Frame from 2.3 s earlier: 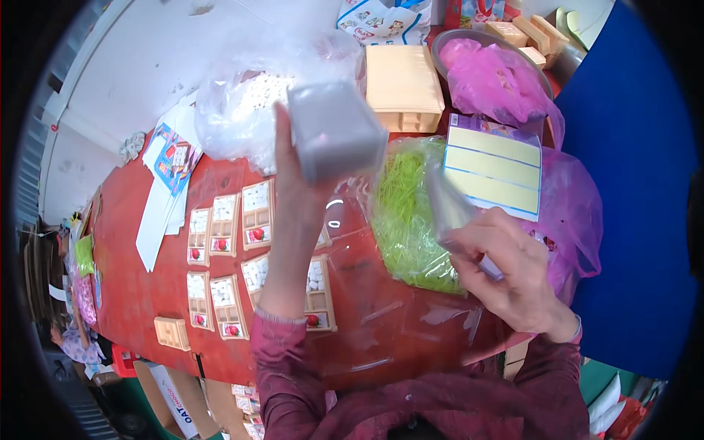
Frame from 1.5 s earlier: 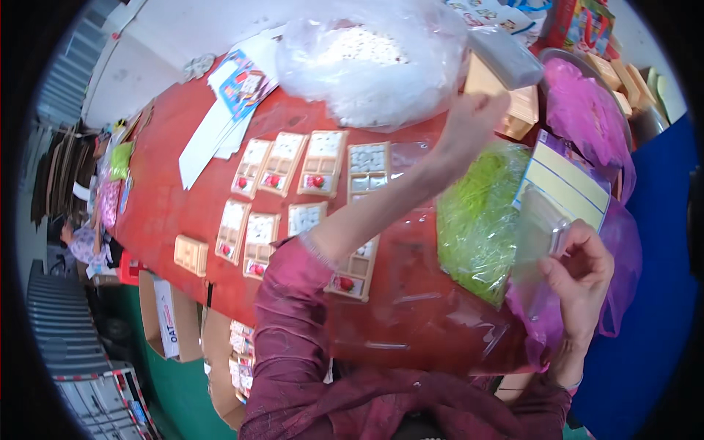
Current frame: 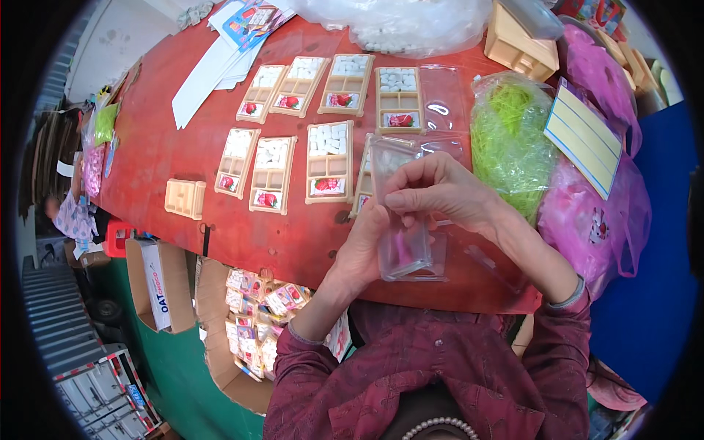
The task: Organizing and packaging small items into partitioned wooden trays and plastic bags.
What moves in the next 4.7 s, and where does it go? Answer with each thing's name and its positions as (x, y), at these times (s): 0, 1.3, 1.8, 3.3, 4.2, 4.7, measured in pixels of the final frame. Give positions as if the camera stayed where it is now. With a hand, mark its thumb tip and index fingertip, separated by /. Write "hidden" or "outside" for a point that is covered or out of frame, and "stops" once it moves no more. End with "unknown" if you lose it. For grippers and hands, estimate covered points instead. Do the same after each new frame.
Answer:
thin stack of clear plastic lids: (400, 209) (353, 221) (361, 223) (363, 226) (332, 214) (333, 217)
left hand: (375, 207)/(415, 191) (327, 221)/(356, 205) unknown
right hand: (388, 200)/(393, 207) (342, 227)/(343, 222) (348, 228)/(345, 230) (341, 233)/(337, 237) (341, 236)/(342, 236) (339, 228)/(339, 226)

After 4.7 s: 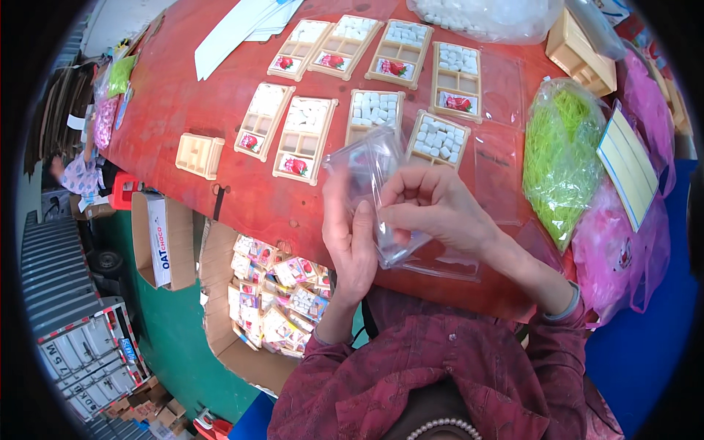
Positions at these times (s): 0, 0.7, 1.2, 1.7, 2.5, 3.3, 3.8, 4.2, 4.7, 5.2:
thin stack of clear plastic lids: (377, 198) (391, 202) (381, 204) (311, 226) (249, 264) (311, 246) (310, 241) (318, 235) (326, 232) (329, 233)
left hand: (366, 207)/(354, 170) (360, 200)/(386, 184) (348, 200)/(378, 189) (303, 233)/(305, 211) (240, 275)/(209, 262) (268, 249)/(299, 205) (280, 270)/(305, 205) (277, 237)/(333, 197) (285, 231)/(338, 193) (288, 231)/(340, 196)
right hand: (388, 214)/(388, 211) (379, 218)/(378, 210) (371, 223)/(379, 221) (345, 240)/(349, 237) (265, 223)/(279, 217) (328, 231)/(339, 226) (323, 214)/(327, 203) (319, 268)/(328, 249) (328, 260)/(331, 256) (331, 257)/(333, 259)

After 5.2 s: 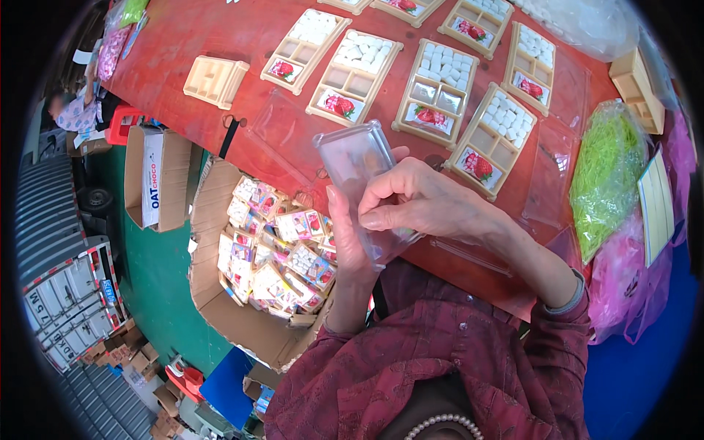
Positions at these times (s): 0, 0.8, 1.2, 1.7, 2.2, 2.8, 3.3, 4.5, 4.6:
thin stack of clear plastic lids: (368, 194) (369, 196) (372, 198) (331, 199) (272, 206) (271, 184) (275, 166) (276, 174) (276, 176)
clear plastic lid: hidden hidden hidden (375, 201) outside outside stops
left hand: (318, 183)/(384, 152) (310, 194)/(386, 193) (312, 195)/(383, 204) (302, 202)/(349, 155) (216, 222)/(267, 162) (221, 200)/(269, 151) (227, 185)/(270, 153) (227, 180)/(277, 134) (228, 180)/(279, 135)
right hand: (371, 224)/(369, 226) (360, 216)/(362, 221) (364, 213)/(365, 223) (389, 210)/(399, 214) (345, 42)/(351, 33) (238, 105)/(271, 93) (260, 208)/(272, 209) (264, 31)/(266, 31) (268, 35)/(270, 34)

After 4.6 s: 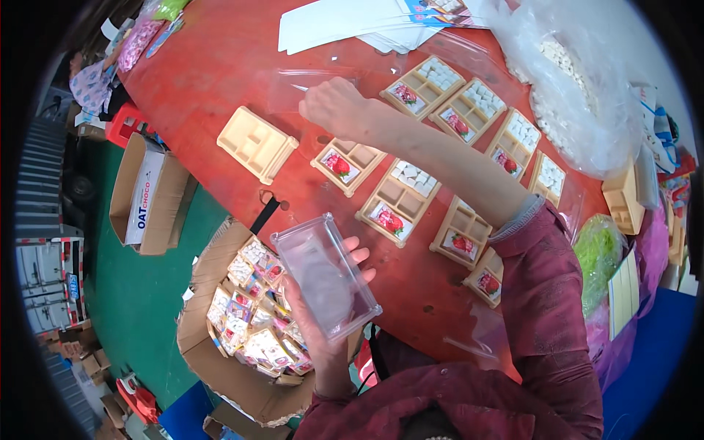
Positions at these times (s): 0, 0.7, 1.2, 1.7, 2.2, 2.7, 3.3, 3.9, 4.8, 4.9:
thin stack of clear plastic lids: (324, 277) (321, 287) (344, 288) (367, 278) (377, 286) (388, 293) (381, 292) (396, 298) (442, 326) (448, 328)
left hand: (279, 274)/(326, 234) (270, 293)/(301, 260) (285, 300)/(359, 267) (316, 276)/(374, 248) (333, 290)/(379, 259) (361, 296)/(396, 254) (357, 304)/(382, 255) (378, 304)/(405, 259) (426, 335)/(441, 284) (432, 337)/(447, 283)
right hand: (321, 113)/(323, 114) (316, 305)/(329, 286) (338, 322)/(344, 327) (371, 316)/(383, 320) (382, 321)/(394, 325) (395, 325)/(405, 331) (391, 320)/(395, 326) (405, 321)/(407, 329) (443, 307)/(431, 310) (451, 309)/(439, 314)

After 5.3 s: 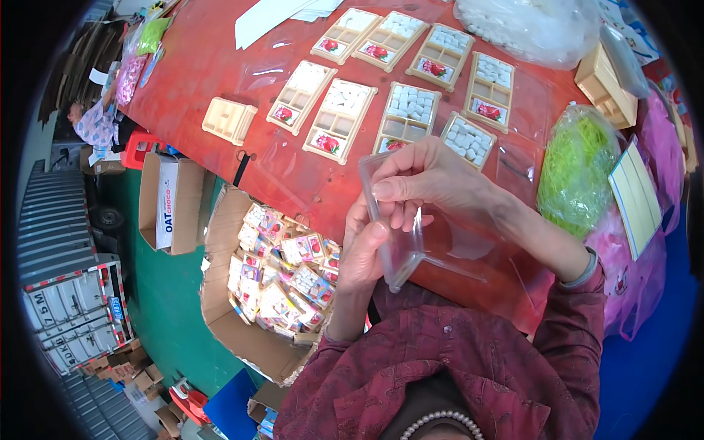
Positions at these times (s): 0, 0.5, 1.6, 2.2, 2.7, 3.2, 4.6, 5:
thin stack of clear plastic lids: (392, 220) (397, 219) (455, 196) (294, 145) (212, 114) (213, 82) (232, 64) (232, 64)
clear plastic lid: hidden hidden hidden (483, 141) (428, 134) (429, 132) (395, 85) (313, 91)
left hand: (377, 227)/(395, 181) (378, 222)/(404, 195) (436, 215)/(428, 167) (267, 147)/(275, 118) (210, 126)/(208, 120) (201, 95)/(194, 89) (302, 116)/(293, 98) (257, 126)/(260, 119)
right hand: (377, 192)/(373, 201) (383, 193)/(386, 207) (430, 186)/(439, 176) (492, 112)/(491, 115) (456, 124)/(453, 117) (439, 128)/(439, 120) (371, 79)/(377, 70) (319, 89)/(333, 68)

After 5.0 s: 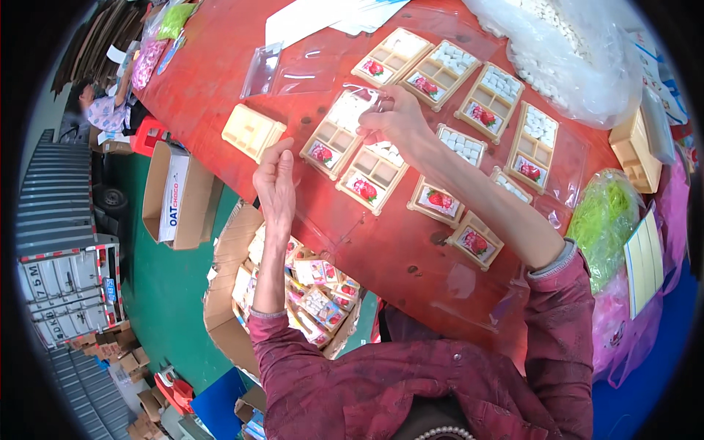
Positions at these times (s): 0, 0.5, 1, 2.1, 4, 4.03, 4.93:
clear plastic lid: (320, 220) (320, 220) (320, 220) (316, 206) (406, 131) (407, 131) (389, 153)
clear plastic lid: (352, 119) (338, 131) stops
left hand: (287, 150)/(289, 140) (342, 174)/(314, 138) (342, 175)/(315, 141) (283, 198)/(281, 182) (390, 163)/(396, 142) (390, 163)/(396, 139) (352, 186)/(345, 172)
right hand: (360, 120)/(375, 94) (362, 120)/(377, 106) (362, 126)/(363, 107) (333, 156)/(340, 110) (432, 71)/(431, 85) (432, 71)/(431, 85) (383, 105)/(387, 105)

